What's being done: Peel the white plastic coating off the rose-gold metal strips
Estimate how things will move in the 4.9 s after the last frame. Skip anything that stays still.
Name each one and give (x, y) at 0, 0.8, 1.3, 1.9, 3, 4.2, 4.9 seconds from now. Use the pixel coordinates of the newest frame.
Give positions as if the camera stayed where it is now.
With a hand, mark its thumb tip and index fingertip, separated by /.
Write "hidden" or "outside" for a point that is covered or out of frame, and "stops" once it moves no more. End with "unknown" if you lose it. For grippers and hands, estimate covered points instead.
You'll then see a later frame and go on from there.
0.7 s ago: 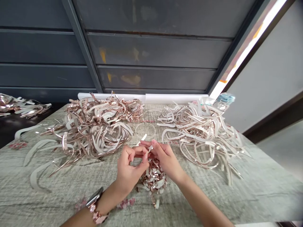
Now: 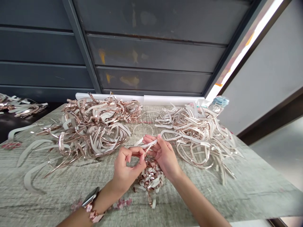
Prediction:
white and rose-gold strip: (150, 145) (157, 138) (219, 110) hidden hidden hidden hidden
white and rose-gold strip: hidden hidden hidden hidden (133, 101) (139, 147) (139, 145)
left hand: (142, 155)/(130, 161) (139, 156)/(128, 162) (148, 164)/(154, 169) (148, 163)/(151, 160) (149, 172)/(155, 158) (135, 145)/(136, 139) (135, 145)/(133, 138)
right hand: (157, 133)/(147, 137) (172, 128)/(163, 128) (240, 111)/(215, 99) (180, 95)/(182, 91) (129, 103)/(131, 100) (139, 147)/(134, 146) (139, 145)/(134, 143)

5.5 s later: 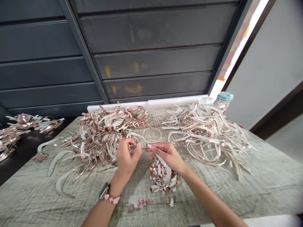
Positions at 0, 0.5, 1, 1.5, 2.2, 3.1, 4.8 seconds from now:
white and rose-gold strip: (164, 164) (166, 165) (170, 148) (157, 139) (162, 141) (165, 142) (163, 152)
left hand: (139, 142)/(135, 142) (142, 143)/(142, 152) (142, 148)/(144, 159) (146, 153)/(151, 161) (145, 150)/(148, 160) (134, 140)/(140, 149) (145, 146)/(146, 157)
right hand: (150, 148)/(145, 149) (150, 149)/(146, 152) (147, 159)/(140, 143) (151, 153)/(142, 154) (158, 141)/(150, 158) (169, 130)/(159, 134) (161, 142)/(144, 145)

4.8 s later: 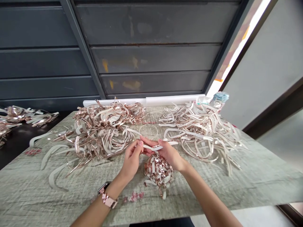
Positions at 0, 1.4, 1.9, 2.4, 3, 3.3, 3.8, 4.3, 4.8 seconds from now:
white and rose-gold strip: (159, 148) (165, 147) (159, 151) (159, 149) (163, 142) (161, 145) (170, 153) (159, 142) (145, 165)
left hand: (141, 141)/(141, 152) (155, 150)/(152, 155) (149, 149)/(152, 148) (143, 141)/(143, 147) (140, 138)/(141, 144) (147, 145)/(148, 145) (149, 146)/(150, 149) (143, 141)/(147, 146) (146, 147)/(146, 146)
right hand: (157, 138)/(140, 140) (158, 142)/(144, 130) (155, 139)/(139, 143) (163, 134)/(146, 137) (174, 126)/(168, 123) (167, 129)/(151, 134) (150, 141)/(141, 136) (154, 136)/(146, 134) (147, 150)/(142, 137)

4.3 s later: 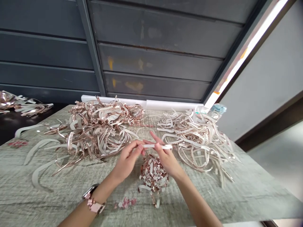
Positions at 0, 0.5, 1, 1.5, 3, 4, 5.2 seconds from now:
white and rose-gold strip: (159, 146) (141, 170) (168, 120) (204, 113) hidden hidden hidden
white and rose-gold strip: hidden hidden hidden hidden hidden (151, 153) (134, 148)
left hand: (143, 144)/(145, 150) (144, 150)/(143, 149) (153, 162)/(158, 159) (165, 174)/(174, 163) (166, 181)/(168, 165) (139, 142)/(141, 140) (136, 137)/(137, 140)
right hand: (155, 140)/(145, 136) (145, 154)/(141, 139) (183, 136)/(177, 124) (207, 113)/(206, 112) (132, 130)/(133, 127) (151, 142)/(150, 148) (151, 155)/(148, 164)

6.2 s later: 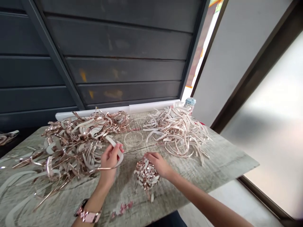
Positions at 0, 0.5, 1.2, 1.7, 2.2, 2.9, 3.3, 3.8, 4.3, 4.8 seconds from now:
white and rose-gold strip: (120, 156) (121, 157) (106, 153) (105, 151) (133, 181) (108, 156) (116, 157) (127, 159) (154, 133) (136, 116)
small heap of rose-gold and white scraps: (147, 173) (156, 186) (143, 170) (136, 162) (146, 174) (149, 184) (143, 183) (146, 174) stops
left hand: (120, 143)/(121, 147) (120, 143)/(121, 147) (100, 142)/(104, 142) (100, 141)/(103, 143) (140, 154)/(140, 158) (110, 143)/(113, 147) (115, 143)/(117, 146) (129, 143)/(132, 153) (127, 113)/(127, 108) (134, 121)/(138, 116)
right hand: (145, 154)/(142, 160) (166, 186)/(160, 170) (108, 190)/(108, 167) (127, 153)/(126, 145) (147, 162)/(139, 160) (133, 165)/(140, 159) (130, 172)/(136, 148) (146, 143)/(138, 139) (142, 100)/(132, 111) (139, 119)/(136, 133)

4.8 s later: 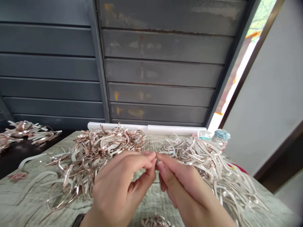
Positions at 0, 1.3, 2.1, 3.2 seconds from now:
white and rose-gold strip: (157, 160) (155, 163) (156, 161) (170, 196)
left hand: (154, 164)/(160, 162) (149, 155)/(155, 153) (149, 161)/(138, 159) (149, 151)/(128, 150)
right hand: (161, 167)/(154, 183) (160, 167)/(146, 163) (163, 172)/(151, 145) (161, 161)/(144, 153)

